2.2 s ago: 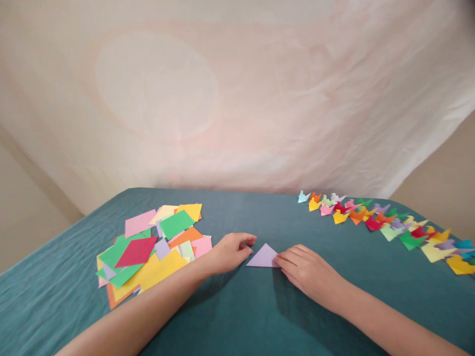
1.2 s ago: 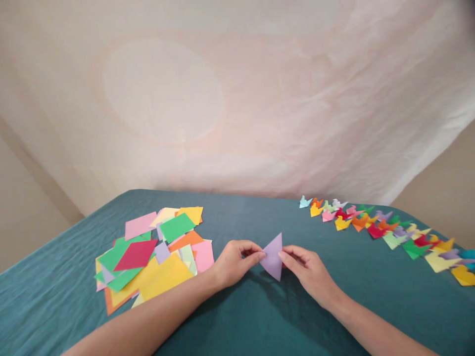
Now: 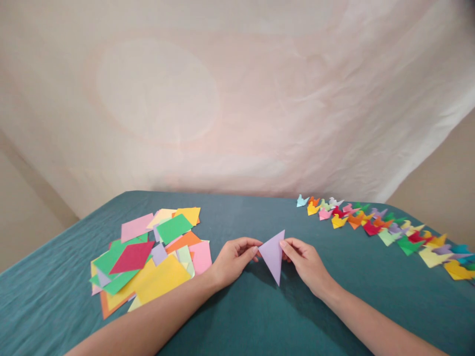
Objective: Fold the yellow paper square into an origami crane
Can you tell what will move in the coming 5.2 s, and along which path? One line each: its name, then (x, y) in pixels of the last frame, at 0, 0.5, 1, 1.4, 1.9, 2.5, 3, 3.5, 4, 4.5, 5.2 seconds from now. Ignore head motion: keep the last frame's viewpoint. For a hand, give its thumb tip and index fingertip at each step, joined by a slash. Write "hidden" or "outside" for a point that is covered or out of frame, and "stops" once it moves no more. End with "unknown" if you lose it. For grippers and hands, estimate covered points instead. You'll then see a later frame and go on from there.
left hand: (261, 249)/(265, 247) (263, 253)/(268, 249) (261, 253)/(266, 252) (253, 253)/(260, 239) (256, 253)/(260, 238) (251, 251)/(260, 251) (255, 277)/(272, 262) (258, 264)/(269, 262) (262, 264)/(265, 269) (260, 256)/(263, 254) (274, 294)/(281, 257)
right hand: (282, 242)/(279, 253) (282, 242)/(275, 249) (280, 246)/(273, 245) (276, 265)/(265, 241) (273, 274)/(262, 249) (282, 260)/(274, 262) (287, 264)/(274, 263) (286, 268)/(274, 266) (286, 266)/(283, 272) (282, 254)/(286, 265) (280, 252)/(283, 263)

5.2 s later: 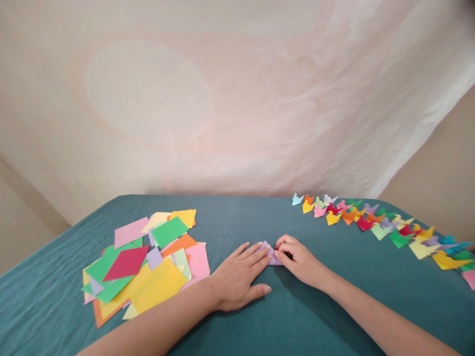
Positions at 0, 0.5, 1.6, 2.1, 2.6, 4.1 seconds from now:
right hand: (276, 251)/(280, 262) (276, 253)/(283, 263) (277, 250)/(282, 261) (283, 271)/(268, 262) (284, 275)/(272, 265) (277, 280)/(268, 267)

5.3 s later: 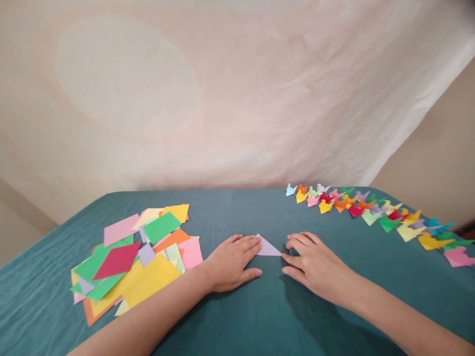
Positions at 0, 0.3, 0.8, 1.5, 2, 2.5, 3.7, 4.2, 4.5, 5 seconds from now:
left hand: (262, 273)/(266, 247) (262, 273)/(266, 247) (263, 274)/(267, 247) (262, 276)/(266, 256) (259, 270)/(259, 258) (251, 271)/(247, 260) (239, 270)/(243, 262) (247, 253)/(242, 249) (249, 255)/(252, 239) (250, 255)/(257, 240)
right hand: (283, 267)/(282, 262) (288, 249)/(274, 245) (279, 260)/(265, 255) (276, 258)/(264, 256) (276, 257)/(264, 255) (277, 257)/(264, 255) (298, 262)/(280, 268) unknown

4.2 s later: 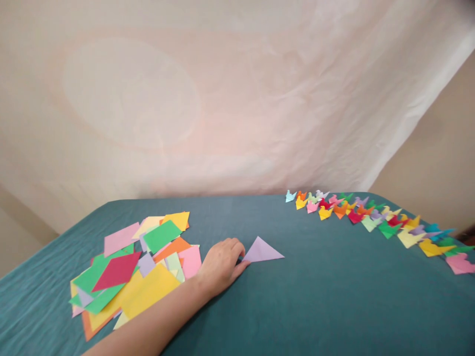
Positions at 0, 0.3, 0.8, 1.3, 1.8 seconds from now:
left hand: (249, 262)/(244, 258) (251, 264)/(253, 247) (251, 264)/(258, 248) (250, 259)/(255, 264) (259, 273)/(264, 274)

